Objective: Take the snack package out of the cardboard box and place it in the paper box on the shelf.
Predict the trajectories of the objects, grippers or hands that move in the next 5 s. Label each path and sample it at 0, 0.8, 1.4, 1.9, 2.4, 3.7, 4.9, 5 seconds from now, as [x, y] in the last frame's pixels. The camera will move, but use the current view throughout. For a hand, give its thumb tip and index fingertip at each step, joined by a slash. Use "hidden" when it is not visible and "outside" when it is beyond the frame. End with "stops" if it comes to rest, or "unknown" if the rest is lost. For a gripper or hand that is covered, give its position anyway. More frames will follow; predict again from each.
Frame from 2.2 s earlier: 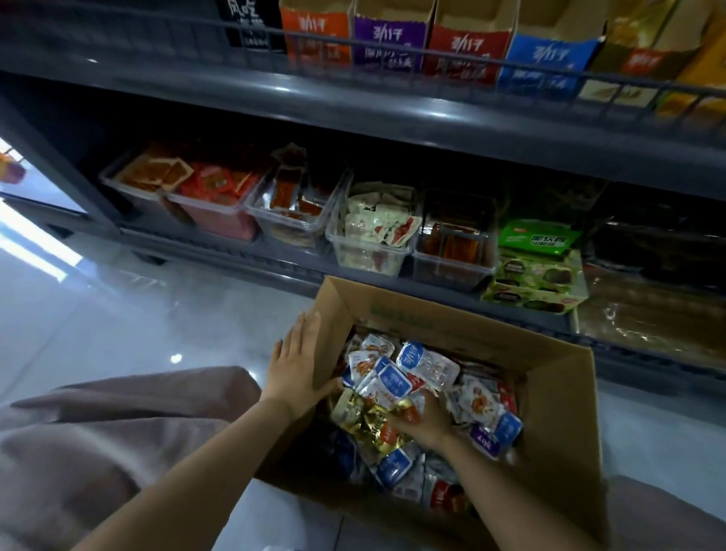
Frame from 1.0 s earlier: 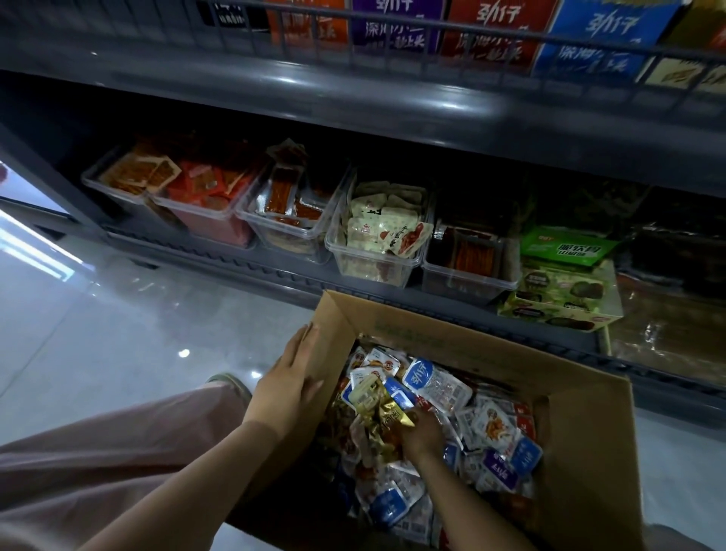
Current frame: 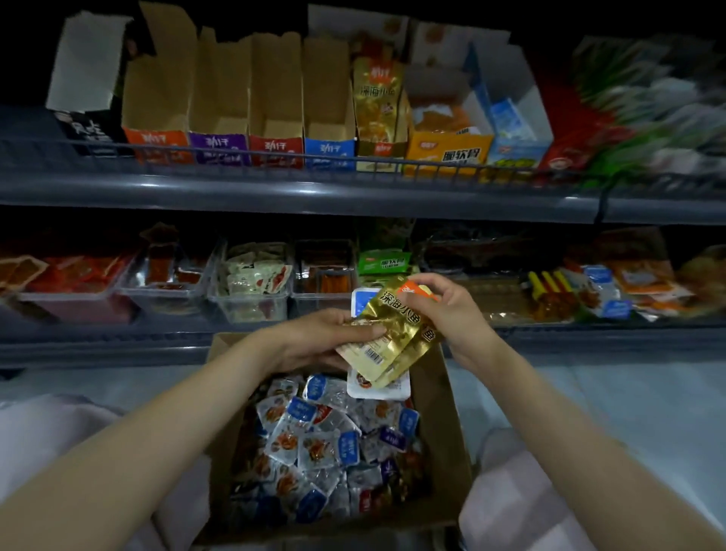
gold snack packets: [388, 337] [379, 347] [393, 348] [392, 356] [351, 334] [354, 213] [383, 93] [382, 95]
blue and white snack packet: [374, 347] [340, 347] [343, 342] [359, 347] [311, 328] [312, 187] [304, 110] [306, 111]
left hand: [382, 336]/[383, 341] [378, 350]/[372, 337] [383, 345]/[376, 330] [378, 311]/[394, 324] [345, 303]/[355, 318] [355, 203]/[351, 190] [321, 97]/[320, 98] [323, 98]/[322, 99]
right hand: [394, 298]/[399, 284] [377, 318]/[388, 307] [389, 320]/[392, 314] [385, 299]/[379, 296] [373, 327]/[380, 309] [366, 202]/[373, 150] [382, 86]/[389, 48] [380, 86]/[387, 50]

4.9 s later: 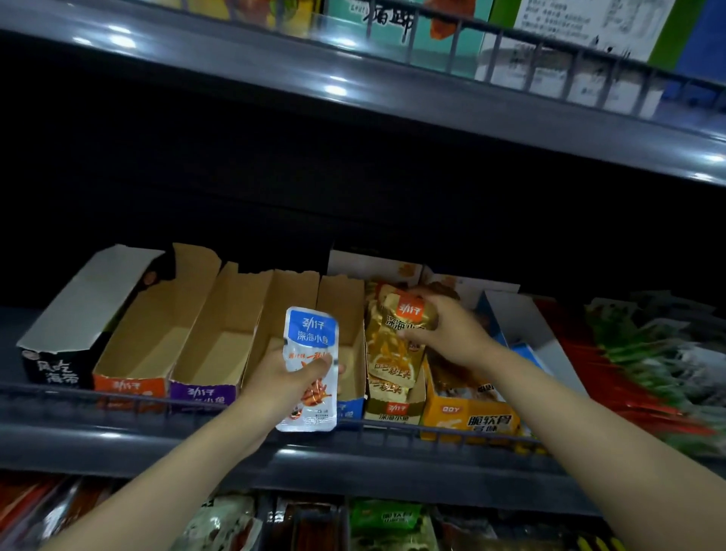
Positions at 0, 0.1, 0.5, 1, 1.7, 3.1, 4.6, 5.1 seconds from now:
gold snack packets: [397, 339] [395, 340] [395, 358] stops
blue and white snack packet: [309, 369] [311, 370] [313, 370] [309, 366] [364, 286] [338, 317] stops
left hand: [330, 352]/[329, 351] [332, 353]/[331, 351] [334, 353]/[333, 350] [331, 349]/[328, 347] [284, 297]/[290, 277] [317, 342]/[312, 299] outside outside
right hand: [395, 332]/[404, 295] [393, 332]/[401, 295] [393, 351]/[403, 311] [389, 354]/[398, 295] [378, 262]/[389, 256] [354, 278]/[349, 258] outside outside

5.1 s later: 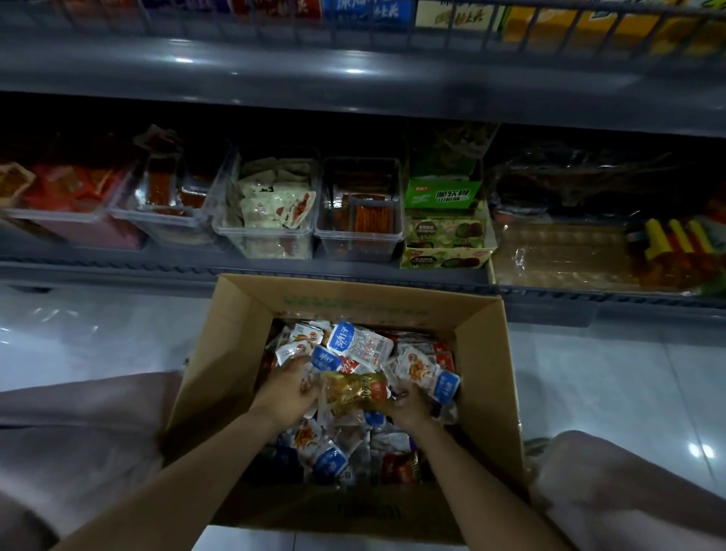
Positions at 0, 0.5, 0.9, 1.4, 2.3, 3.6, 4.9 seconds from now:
gold snack packet: [356, 393] [347, 385] [353, 356] [350, 320] [395, 289] [392, 318] [379, 254]
pair of blue and white snack packets: hidden hidden [360, 375] [368, 387] [357, 311] [322, 289] [317, 248]
red and white snack packet: hidden hidden hidden [425, 417] [330, 287] [275, 250] hidden
left hand: [327, 376]/[319, 354] [302, 377]/[296, 368] [327, 347]/[312, 329] [351, 327]/[366, 340] [380, 292]/[391, 278] [324, 239]/[327, 251] [368, 240]/[389, 231]
right hand: [374, 403]/[390, 390] [359, 400]/[366, 406] [374, 356]/[383, 344] [404, 294]/[403, 258] [383, 253]/[386, 256] [367, 286]/[364, 281] [391, 207]/[414, 189]

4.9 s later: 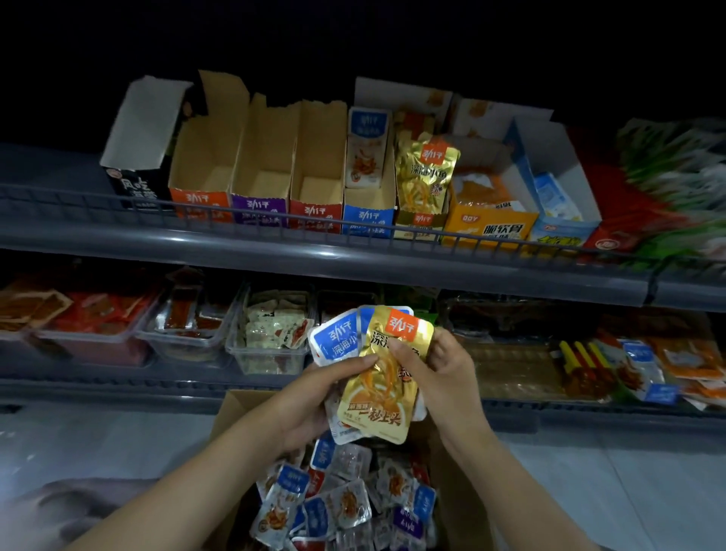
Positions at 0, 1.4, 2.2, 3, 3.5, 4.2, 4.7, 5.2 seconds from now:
gold snack packet: [386, 374] [426, 187] [422, 180] stops
pair of blue and white snack packets: [344, 369] [370, 203] [364, 235] [367, 221] [380, 126] [373, 134] [370, 155] [372, 165]
red and white snack packet: hidden [333, 238] [314, 230] [305, 235] [298, 168] [296, 169] [297, 170] [308, 167]
left hand: [378, 365]/[386, 358] [371, 178]/[374, 186] [336, 180]/[358, 200] [331, 240]/[336, 217] [316, 128]/[315, 142] [309, 129]/[316, 138] [310, 132]/[313, 139] [318, 129]/[303, 113]
right hand: [390, 344]/[400, 332] [419, 169]/[425, 129] [377, 221]/[379, 175] [365, 207]/[375, 169] [386, 109]/[390, 82] [367, 121]/[359, 84] [364, 134]/[353, 93] [308, 96]/[304, 94]

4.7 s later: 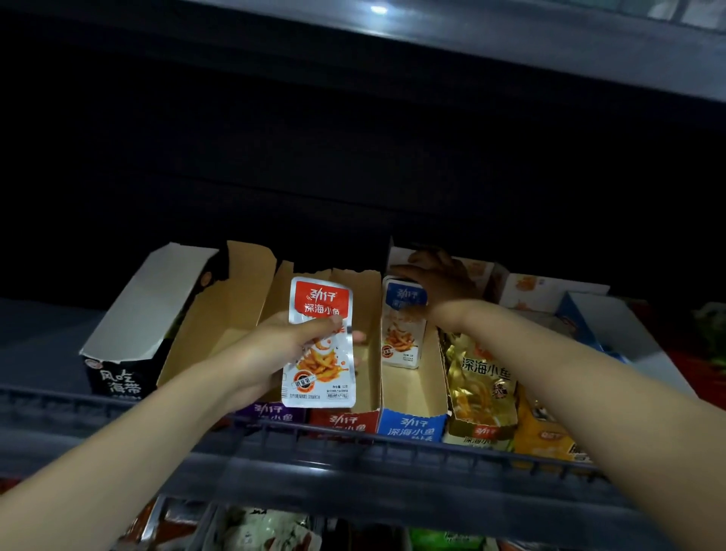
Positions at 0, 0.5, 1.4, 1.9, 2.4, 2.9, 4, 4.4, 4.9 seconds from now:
red and white snack packet: [320, 343] [333, 349] [357, 288] [354, 310] [355, 304] [354, 309] [353, 325] stops
left hand: [344, 321]/[346, 323] [357, 329]/[339, 302] [326, 357]/[325, 304] [325, 356]/[326, 304] [324, 356]/[324, 305] [328, 352]/[326, 304] outside outside outside
right hand: [398, 303]/[388, 261] [349, 291]/[343, 286] [359, 262]/[357, 255] [358, 277]/[355, 273] [359, 270]/[356, 267] [362, 270]/[360, 259] outside outside outside

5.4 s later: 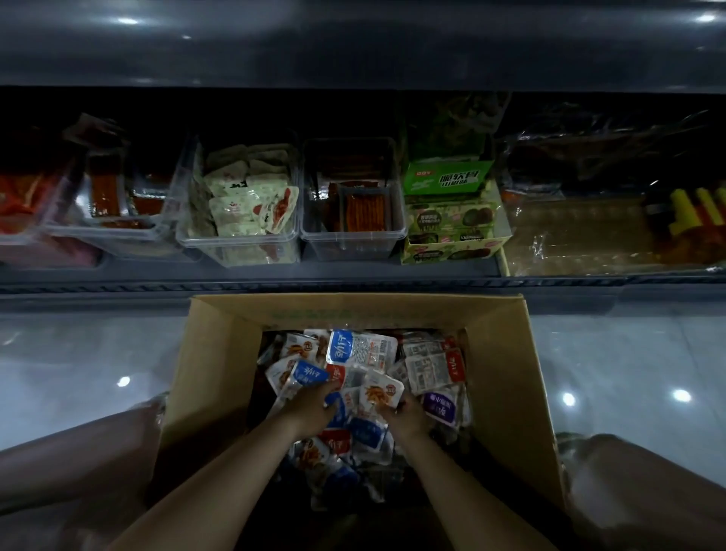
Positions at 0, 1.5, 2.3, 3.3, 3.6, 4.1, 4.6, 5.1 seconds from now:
bunch of blue and white snack packets: [373, 409] [290, 277] [359, 488] [363, 337] [390, 337] [423, 344] [389, 310] [339, 239]
left hand: [338, 399]/[337, 377] [301, 241]/[290, 232] [391, 509]/[405, 465] [338, 276]/[379, 294] [235, 237]/[230, 219] [346, 339]/[350, 220] [315, 282]/[375, 292] [367, 308]/[349, 168]
right hand: [376, 408]/[382, 394] [330, 347]/[302, 320] [389, 389]/[371, 294] [399, 281]/[374, 276] [403, 299]/[381, 288] [417, 290]/[390, 294] [434, 255]/[408, 256] [408, 95]/[411, 12]

